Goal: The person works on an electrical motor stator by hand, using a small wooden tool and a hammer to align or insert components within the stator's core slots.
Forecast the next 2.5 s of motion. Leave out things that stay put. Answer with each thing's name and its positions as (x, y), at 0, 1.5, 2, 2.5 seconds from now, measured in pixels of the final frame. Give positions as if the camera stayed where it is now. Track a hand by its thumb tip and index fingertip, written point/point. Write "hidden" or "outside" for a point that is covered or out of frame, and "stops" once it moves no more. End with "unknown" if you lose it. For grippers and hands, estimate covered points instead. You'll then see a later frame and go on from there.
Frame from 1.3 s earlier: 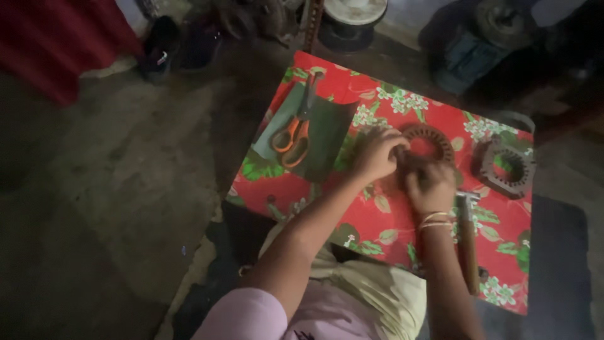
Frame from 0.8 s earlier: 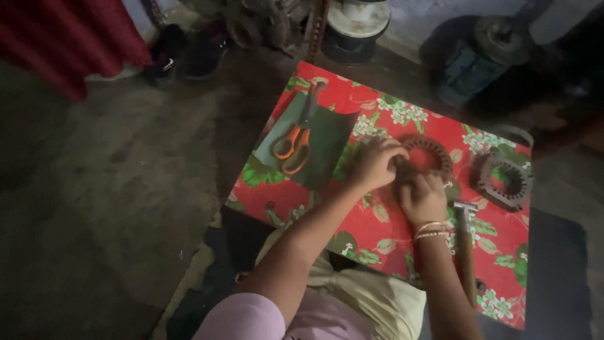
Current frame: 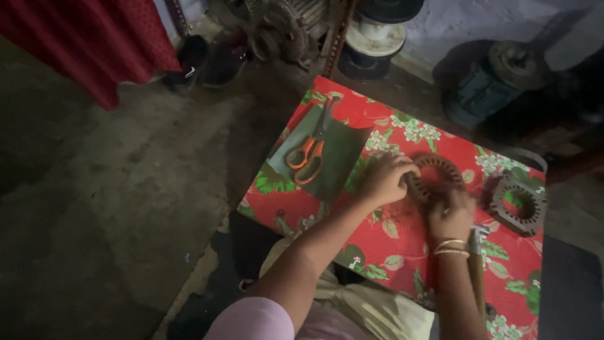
small wooden tool: (449, 195) (447, 196) (435, 197) (452, 200)
right hand: (437, 200)/(438, 187) (441, 206)/(438, 195) (429, 210)/(431, 199) (442, 202)/(440, 192)

